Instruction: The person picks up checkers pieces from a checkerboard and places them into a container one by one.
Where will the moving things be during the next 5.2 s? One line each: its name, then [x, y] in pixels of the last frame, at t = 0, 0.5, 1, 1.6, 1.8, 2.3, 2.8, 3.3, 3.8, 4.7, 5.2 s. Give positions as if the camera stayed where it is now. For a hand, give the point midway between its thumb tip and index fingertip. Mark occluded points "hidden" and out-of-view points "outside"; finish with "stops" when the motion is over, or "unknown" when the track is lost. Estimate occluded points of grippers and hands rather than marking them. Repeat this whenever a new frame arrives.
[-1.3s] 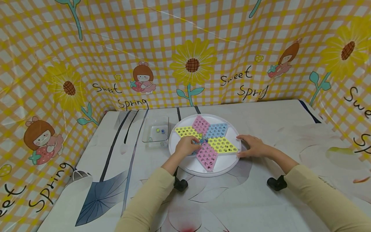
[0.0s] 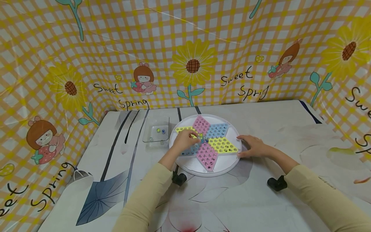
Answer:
clear glass marble: [199, 137] [196, 132] [190, 127] [176, 122] [170, 121] [159, 121] [160, 139] stops
left hand: [209, 138] [206, 132] [199, 127] [186, 122] [181, 121] [170, 121] [164, 124] [164, 124] [174, 125] [200, 133] [209, 138]

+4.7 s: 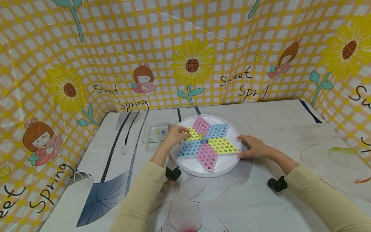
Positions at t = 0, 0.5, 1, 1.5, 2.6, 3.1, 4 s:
light blue glass marble: [202, 142] [202, 142] [203, 142] [203, 142] [194, 134] [188, 130] [176, 125]
left hand: [200, 133] [208, 138] [212, 142] [212, 142] [204, 134] [198, 130] [186, 125]

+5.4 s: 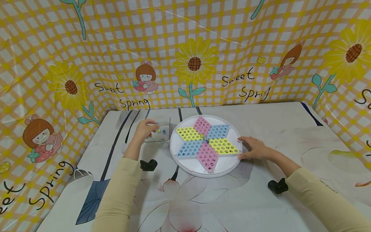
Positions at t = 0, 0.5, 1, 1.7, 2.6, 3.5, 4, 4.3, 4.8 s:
light blue glass marble: [158, 125] [154, 128] [160, 134] stops
left hand: [169, 124] [165, 126] [163, 126] [175, 125] [201, 131] [211, 135] stops

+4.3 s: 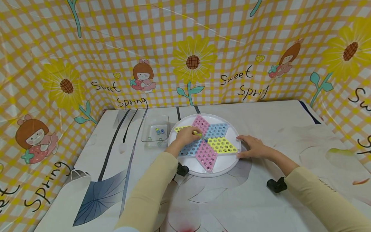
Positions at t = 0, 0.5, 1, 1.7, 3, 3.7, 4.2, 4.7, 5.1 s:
yellow glass marble: [200, 135] [199, 135] [197, 132] [191, 129] [168, 121] [156, 124] [152, 128] [158, 138] [158, 138]
left hand: [210, 135] [210, 136] [208, 134] [201, 130] [179, 121] [167, 124] [163, 127] [163, 126] [169, 125]

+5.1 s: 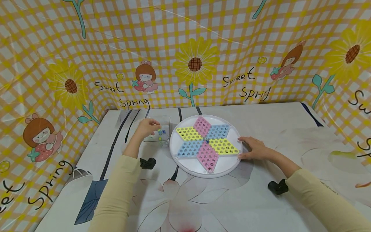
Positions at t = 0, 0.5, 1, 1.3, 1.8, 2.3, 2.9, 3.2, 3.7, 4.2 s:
pale green glass marble: [205, 137] [205, 137] [205, 137] [205, 137] [205, 137] [205, 137] [205, 137] [205, 137] [203, 135] [198, 130]
left hand: [171, 125] [192, 127] [205, 131] [210, 134] [214, 137] [215, 138] [215, 138] [214, 138] [212, 136] [209, 132]

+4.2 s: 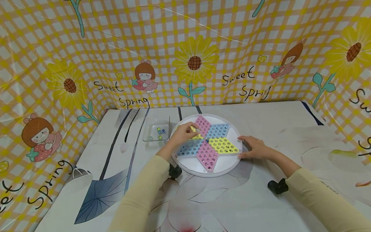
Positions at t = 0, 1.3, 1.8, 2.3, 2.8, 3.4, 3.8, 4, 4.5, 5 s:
pale green glass marble: [198, 130] [172, 124] [161, 126] [155, 127] stops
left hand: [208, 131] [183, 124] [173, 126] [167, 126] [165, 126] [177, 124] [191, 127] [198, 129] [209, 134] [216, 139]

